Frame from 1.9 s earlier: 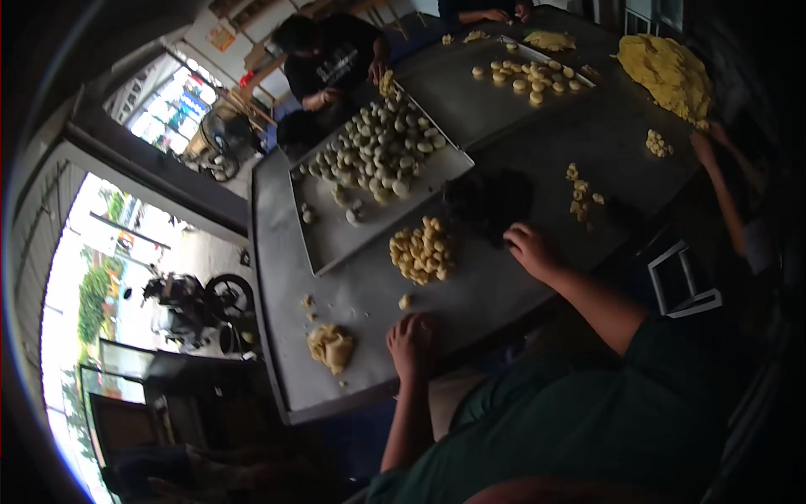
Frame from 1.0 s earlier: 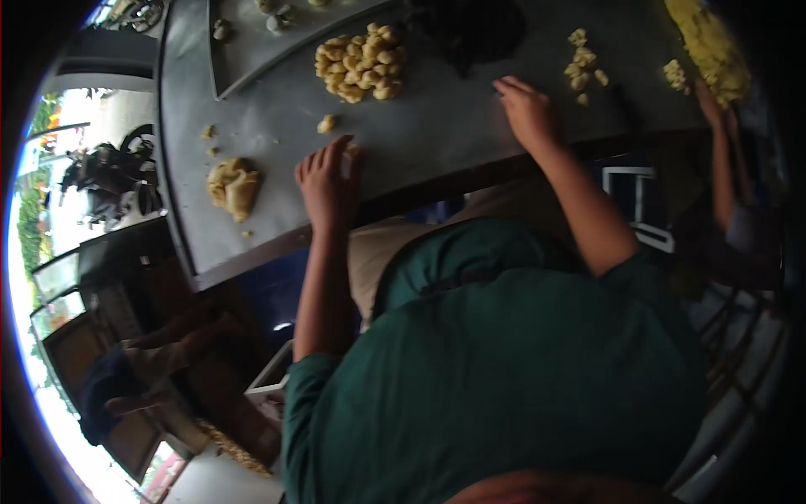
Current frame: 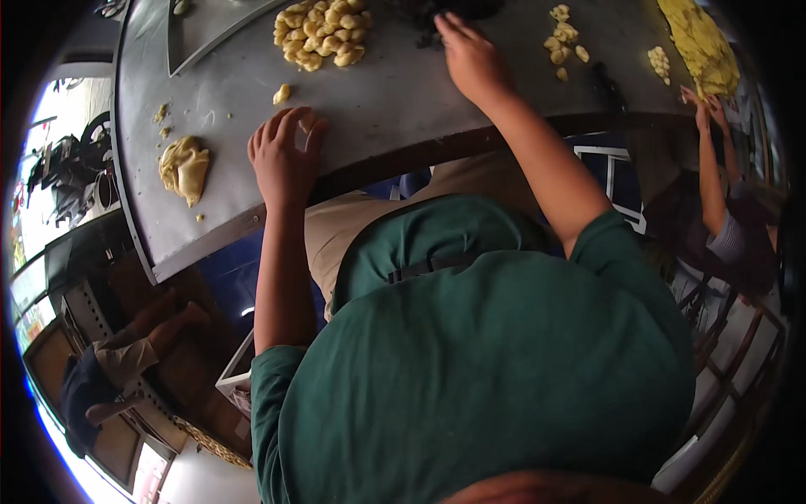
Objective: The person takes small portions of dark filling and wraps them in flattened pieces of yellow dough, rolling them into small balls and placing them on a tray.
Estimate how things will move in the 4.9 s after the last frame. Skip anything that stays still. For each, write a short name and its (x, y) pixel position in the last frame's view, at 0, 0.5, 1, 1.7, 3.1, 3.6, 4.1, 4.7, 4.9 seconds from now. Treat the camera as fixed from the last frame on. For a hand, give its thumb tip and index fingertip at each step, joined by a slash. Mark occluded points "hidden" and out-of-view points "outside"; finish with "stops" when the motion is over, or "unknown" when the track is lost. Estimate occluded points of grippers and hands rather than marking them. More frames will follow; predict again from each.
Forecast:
small yellow dough piece: (306, 122) (308, 122) (303, 140) (300, 139) (345, 130) (337, 133) (353, 133) (339, 95) (341, 95)
small portion of dark filling: hidden (443, 72) (436, 67) (341, 133) (357, 131) (344, 130) (357, 129) hidden hidden
left hand: (317, 122)/(306, 108) (311, 122)/(304, 110) (296, 127)/(289, 135) (271, 80)/(274, 89) (378, 139)/(361, 113) (372, 146)/(351, 118) (380, 135)/(363, 112) (313, 78)/(297, 42) (317, 72)/(295, 41)
right hand: (441, 42)/(437, 21) (450, 77)/(441, 60) (445, 68)/(430, 51) (364, 146)/(339, 138) (378, 148)/(359, 132) (378, 134)/(357, 128) (367, 130)/(353, 70) (353, 98)/(339, 86) (354, 102)/(344, 84)

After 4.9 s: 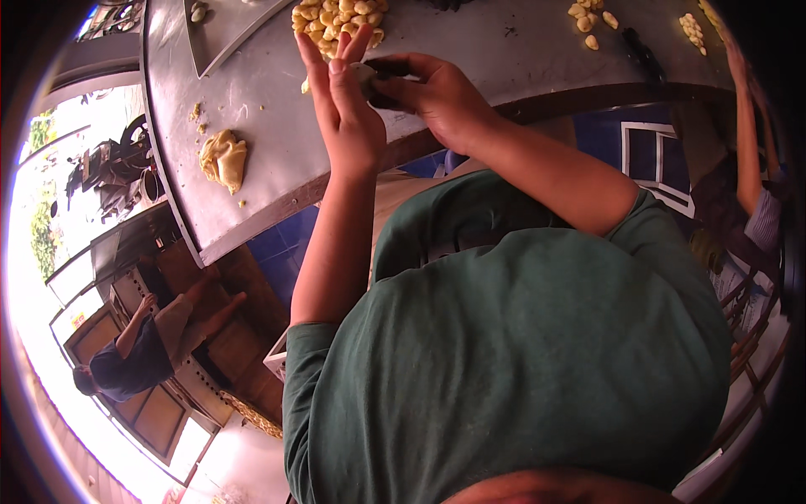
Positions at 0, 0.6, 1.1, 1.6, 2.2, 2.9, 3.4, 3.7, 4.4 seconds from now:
left hand: (331, 61)/(311, 34) (333, 94)/(287, 71) (337, 94)/(322, 66) (339, 96)/(338, 72) (345, 93)/(350, 72) (348, 89)/(352, 70) (342, 90)/(347, 70) stops
right hand: (375, 85)/(365, 68) outside (447, 24)/(428, 9) (481, 2)/outside (480, 17)/(468, 5) (477, 11)/outside (504, 26)/(497, 3) (418, 36)/(397, 27) (501, 36)/(485, 14)

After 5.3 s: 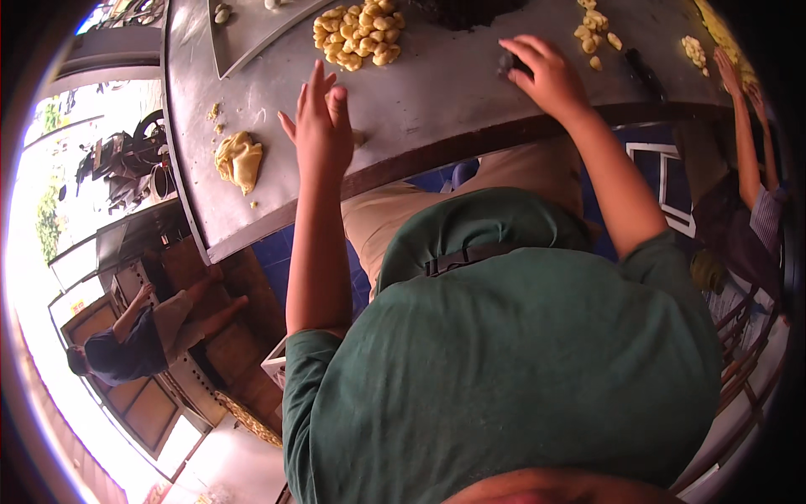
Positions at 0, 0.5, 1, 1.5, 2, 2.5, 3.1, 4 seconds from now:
small yellow dough piece: (358, 139) (333, 145) hidden hidden hidden hidden hidden hidden
small yellow dough piece: (323, 97) (323, 97) (319, 110) (315, 124) (312, 137) (329, 125) (384, 135) hidden
small portion of dark filling: (510, 63) (511, 39) (508, 43) (520, 37) (516, 45) (406, 105) (388, 134) hidden
left hand: (349, 91)/(322, 66) (345, 145)/(333, 130) (332, 115)/(324, 116) (343, 54)/(337, 54) (341, 70)/(339, 73) (319, 127)/(306, 126) (412, 155)/(390, 132) (434, 154)/(405, 125)
right hand: (510, 69)/(500, 38) (498, 42)/(503, 18) (497, 49)/(502, 25) (514, 47)/(516, 21) (506, 45)/(505, 24) (417, 109)/(401, 94) (407, 151)/(385, 133) (417, 135)/(398, 133)

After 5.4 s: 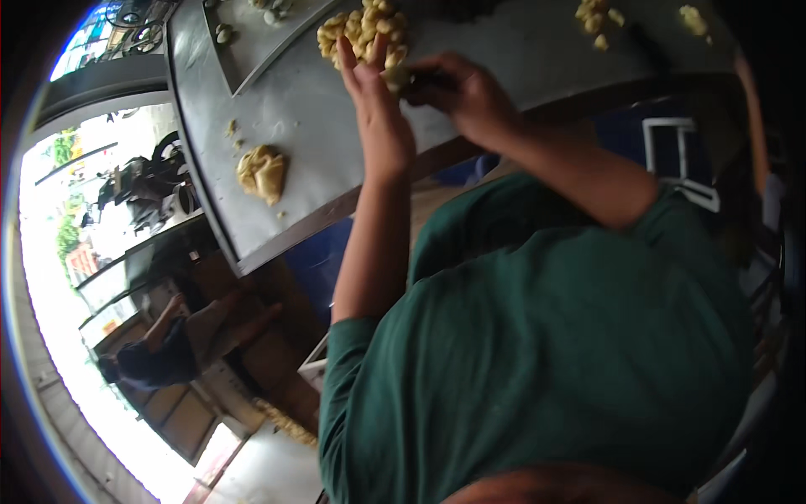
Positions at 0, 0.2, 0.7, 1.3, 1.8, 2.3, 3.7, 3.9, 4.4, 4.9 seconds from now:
small yellow dough piece: (394, 79) (403, 89) (353, 142) (270, 26) hidden hidden hidden hidden hidden hidden
small portion of dark filling: hidden hidden (505, 26) (498, 28) (501, 14) hidden hidden (519, 13) hidden hidden
left hand: (374, 60)/(358, 29) (369, 68)/(336, 47) (322, 108)/(328, 89) (315, 89)/(290, 72) (352, 70)/(336, 63) (378, 124)/(366, 112) (383, 116)/(371, 104) stops
right hand: (420, 80)/(407, 73) (415, 107)/(410, 88) (499, 32)/(498, 12) (495, 31)/(495, 15) (504, 10)/outside (500, 9)/outside (495, 10)/outside (519, 10)/outside (507, 11)/(510, 5) (527, 20)/(514, 3)

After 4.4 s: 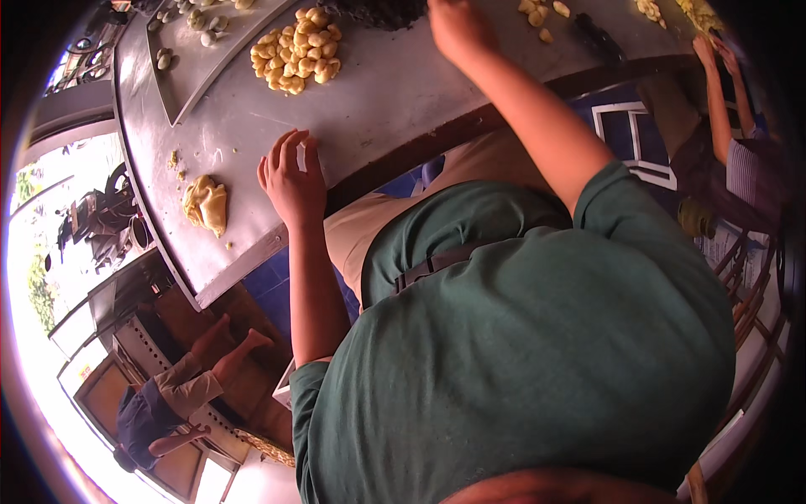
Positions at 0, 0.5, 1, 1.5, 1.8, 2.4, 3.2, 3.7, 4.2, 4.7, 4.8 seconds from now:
small yellow dough piece: (309, 139) (312, 136) (310, 145) (306, 151) (303, 155) (297, 150) (327, 118) (342, 157) (345, 133) stops
small portion of dark filling: hidden hidden hidden (452, 32) (450, 33) (450, 34) (382, 82) (348, 151) (355, 130) (353, 134) hidden
left hand: (311, 137)/(305, 131) (317, 138)/(309, 127) (321, 150)/(312, 147) (294, 80)/(287, 89) (273, 96)/(276, 101) (288, 158)/(276, 158) (300, 130)/(309, 115) (379, 154)/(353, 134) (373, 136)/(350, 115) (375, 143)/(348, 124) (377, 148)/(352, 125)
right hand: (446, 10)/(449, 3) (467, 17)/(453, 0) (426, 54)/(401, 39) (456, 39)/(445, 9) (451, 36)/(447, 14) (448, 43)/(437, 19) (394, 96)/(381, 76) (379, 153)/(352, 150) (376, 144)/(345, 135) (373, 141)/(347, 135) (378, 143)/(353, 142)

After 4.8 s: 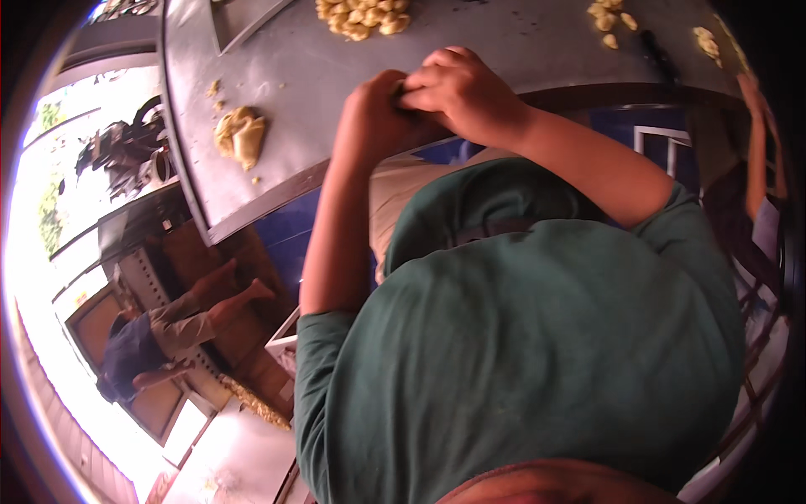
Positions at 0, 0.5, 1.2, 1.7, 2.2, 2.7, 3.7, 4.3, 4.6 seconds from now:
small yellow dough piece: (397, 88) (410, 96) (399, 82) (391, 71) (381, 59) (386, 72) (263, 5) hidden hidden
left hand: (429, 107)/(408, 81) (440, 106)/(408, 84) (429, 100)/(410, 82) (396, 52)/(347, 21) (344, 42)/(333, 18) (365, 45)/(322, 32) (323, 60)/(301, 43) (356, 66)/(347, 57) (363, 91)/(355, 84)
right hand: (432, 100)/(408, 94) (430, 98)/(410, 90) (415, 94)/(399, 33) (414, 56)/(395, 62) (399, 63)/(391, 48) (405, 85)/(397, 54) (493, 11)/outside outside outside

